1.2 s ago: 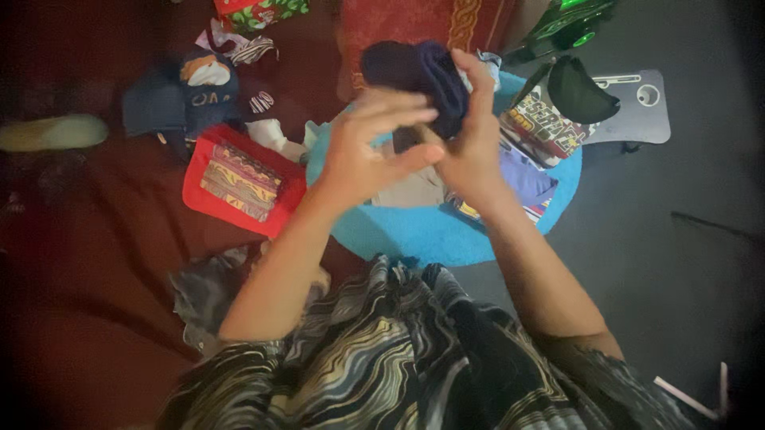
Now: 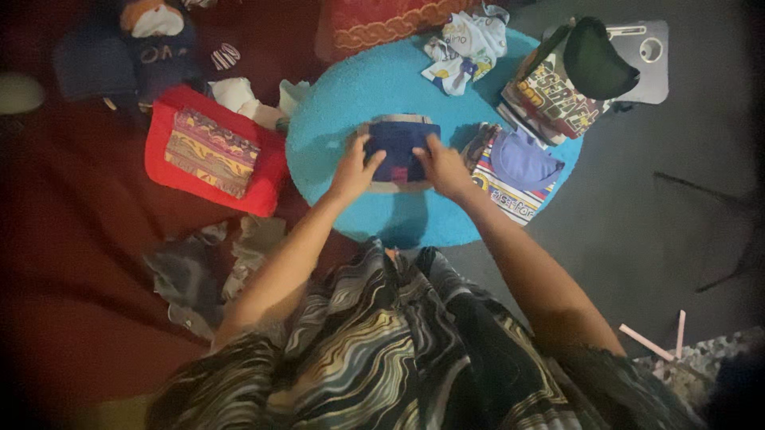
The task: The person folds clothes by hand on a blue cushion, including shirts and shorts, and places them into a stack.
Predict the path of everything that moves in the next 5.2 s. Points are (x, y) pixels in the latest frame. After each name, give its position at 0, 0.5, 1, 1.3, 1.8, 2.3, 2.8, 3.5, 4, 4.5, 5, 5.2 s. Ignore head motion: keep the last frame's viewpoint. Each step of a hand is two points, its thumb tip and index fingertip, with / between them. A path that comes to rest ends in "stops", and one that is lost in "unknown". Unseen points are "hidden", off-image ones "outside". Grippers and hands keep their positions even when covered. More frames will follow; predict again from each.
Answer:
navy blue shorts: (402, 150) (411, 134) (534, 167) (518, 174) (524, 197) stops
light beige shorts: (400, 186) (400, 186) (400, 186) (400, 186) (409, 166) (403, 172) (391, 192) (454, 180) (402, 223) (423, 219) (429, 186) (440, 171)
left hand: (380, 155)/(367, 138) (365, 129)/(359, 133) (509, 148)/(510, 152) (493, 160)/(499, 138) (393, 161)/(365, 141) (380, 166)/(344, 149) (380, 190)/(373, 170) (424, 174)/(418, 159) (343, 136)/(322, 94) (338, 182)/(325, 168) (413, 87)/(425, 84) (437, 119)/(387, 61)
right hand: (414, 158)/(424, 155) (401, 157)/(413, 121) (505, 184)/(512, 150) (469, 199)/(493, 165) (454, 187)/(486, 156) (416, 169)/(440, 141) (403, 191)/(405, 183) (452, 162)/(464, 103) (483, 120)/(478, 86) (519, 149)/(501, 132) (433, 98)/(455, 58) (462, 117)/(455, 81)

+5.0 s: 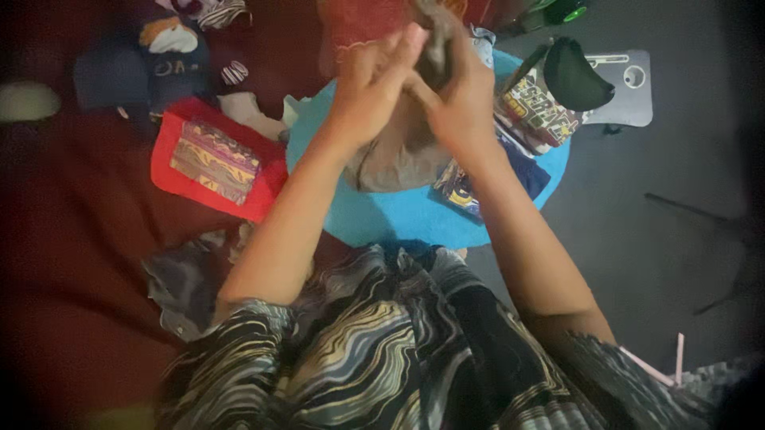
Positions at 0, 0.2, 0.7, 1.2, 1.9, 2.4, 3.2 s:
light beige shorts: (416, 107) (426, 78) (447, 81) (398, 158) (403, 108) (431, 113) hidden
dark gray-brown shorts: (388, 178) (388, 178) (388, 178) (388, 178) (397, 147) (399, 135) (403, 105)
left hand: (406, 45)/(417, 49) (425, 67)/(384, 16) (404, 95)/(425, 68) (374, 196)/(382, 179) (378, 158)/(368, 155) (383, 166)/(385, 164) (330, 107)/(327, 48)
right hand: (424, 62)/(442, 25) (448, 76)/(442, 42) (462, 82)/(463, 56) (428, 192)/(406, 178) (412, 124)/(410, 109) (418, 124)/(418, 118) (474, 79)/(471, 41)

